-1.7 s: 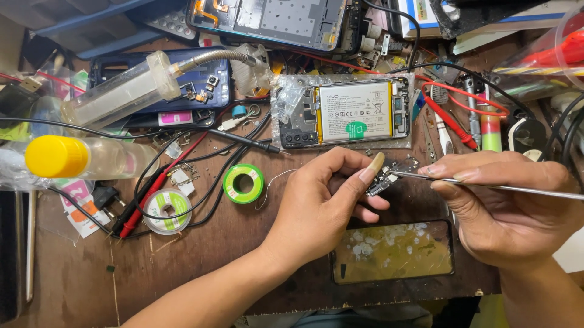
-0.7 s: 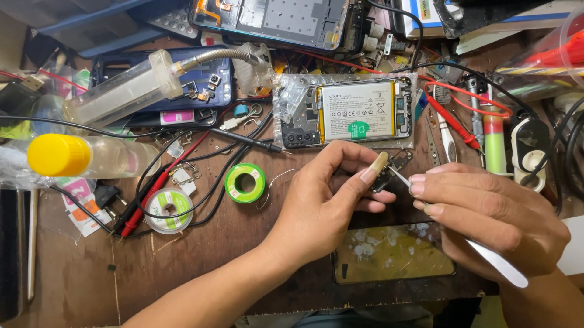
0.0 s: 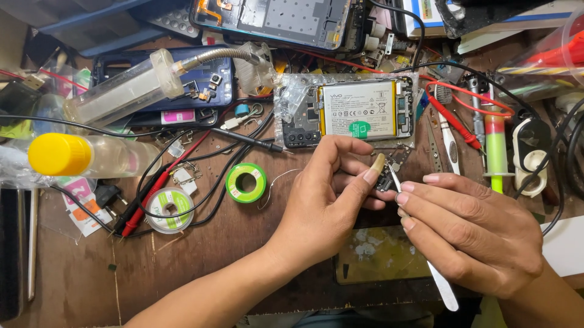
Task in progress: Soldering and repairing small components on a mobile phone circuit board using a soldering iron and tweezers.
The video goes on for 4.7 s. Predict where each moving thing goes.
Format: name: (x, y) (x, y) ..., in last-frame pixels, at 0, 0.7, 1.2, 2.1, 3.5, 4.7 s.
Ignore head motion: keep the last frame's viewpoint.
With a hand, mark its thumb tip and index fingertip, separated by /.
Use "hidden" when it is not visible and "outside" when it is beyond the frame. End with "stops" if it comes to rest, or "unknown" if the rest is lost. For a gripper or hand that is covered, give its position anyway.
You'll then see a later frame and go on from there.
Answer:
black charging cable: (546, 159) (546, 159) (546, 159) (546, 159) (546, 159) (515, 150)
right hand: (410, 223)/(409, 227) (412, 223)/(413, 225) (412, 222)/(412, 225) (419, 226)/(420, 226) (417, 225)/(416, 228) (500, 159)/(507, 135)

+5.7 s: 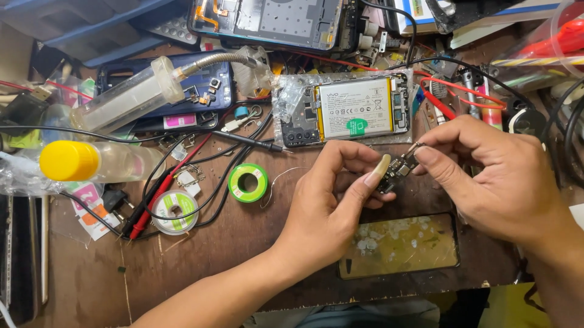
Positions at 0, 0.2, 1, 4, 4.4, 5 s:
small black circuit board: (400, 168) (405, 173) (387, 172) (386, 180) stops
orange soldering iron: hidden hidden hidden hidden (539, 275) (541, 258)
left hand: (376, 173)/(376, 164) (378, 185)/(382, 167) (384, 193)/(372, 149) (375, 200)/(357, 200) (377, 197)/(361, 189) (361, 187)/(373, 177)
right hand: (421, 153)/(422, 149) (424, 154)/(427, 156) (396, 155)/(398, 154) unknown

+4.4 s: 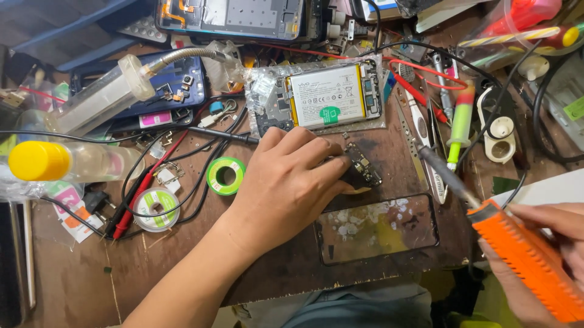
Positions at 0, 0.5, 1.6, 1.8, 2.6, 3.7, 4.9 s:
small black circuit board: (362, 166) (360, 164) (357, 174) (359, 172) (357, 175) (349, 176) (355, 167)
orange soldering iron: (513, 244) (514, 227) (567, 215) (574, 213) (531, 197) (576, 226) (493, 197)
left hand: (353, 178)/(336, 171) (337, 169)/(348, 158) (334, 176)/(334, 174) (338, 175)/(336, 173) (342, 175)/(336, 172) (341, 172)/(337, 169) (343, 181)/(339, 183)
right hand: (484, 238)/(519, 203) (485, 221)/(494, 208) unknown

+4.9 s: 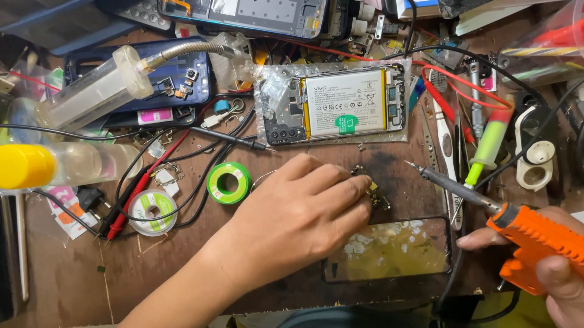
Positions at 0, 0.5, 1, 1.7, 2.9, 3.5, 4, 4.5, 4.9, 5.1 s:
orange soldering iron: (522, 228) (496, 252) (488, 261) (488, 240) stops
left hand: (358, 204)/(353, 205) (374, 258)/(377, 207) (369, 257)/(374, 203) stops
right hand: (544, 250)/(496, 224) (479, 266)/(460, 232) (474, 273)/(466, 250) (477, 250)/(452, 230) stops

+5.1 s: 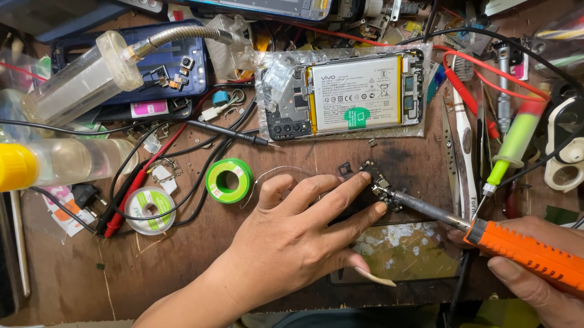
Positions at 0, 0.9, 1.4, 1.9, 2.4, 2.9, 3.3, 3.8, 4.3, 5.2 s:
small black circuit board: (381, 185) (381, 186) (381, 186) (378, 192) (382, 202) outside (374, 30) (368, 55) (342, 45) (336, 40)
orange soldering iron: (504, 241) (502, 243) (547, 247) (418, 230) (465, 217) outside (547, 14) (518, 56) (521, 164) (459, 158)
left hand: (374, 263)/(381, 206) (373, 263)/(381, 207) (373, 271)/(380, 206) (372, 279)/(373, 211) (370, 288)/(369, 224) outside outside/(352, 1) (339, 14)/(349, 10) (313, 0)/outside outside
right hand: (489, 253)/(465, 229) (486, 252)/(463, 228) (503, 261)/(499, 265) (396, 220)/(433, 220) (407, 214)/(449, 203) (436, 44)/(504, 16) (403, 64)/(432, 49) (401, 88)/(438, 67) (454, 155)/(477, 146) (465, 136)/(450, 127)

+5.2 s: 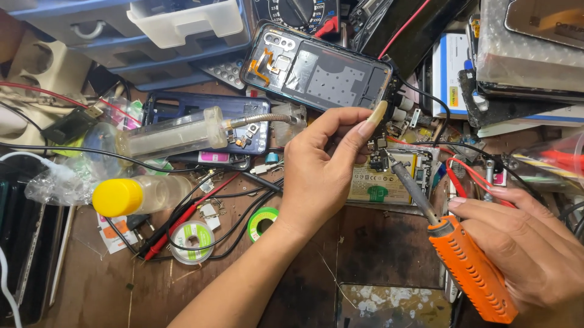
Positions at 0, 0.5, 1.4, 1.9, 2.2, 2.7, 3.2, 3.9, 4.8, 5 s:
orange soldering iron: (456, 248) (448, 243) (451, 241) (466, 265) (484, 240) (470, 239) (448, 242) (443, 240) stops
right hand: (461, 233)/(451, 224) (454, 224)/(445, 216) (456, 221)/(455, 220) outside/(476, 238) (454, 279)/(509, 269) (452, 261)/(485, 216) (437, 257)/(456, 218) (436, 253)/(450, 220) stops

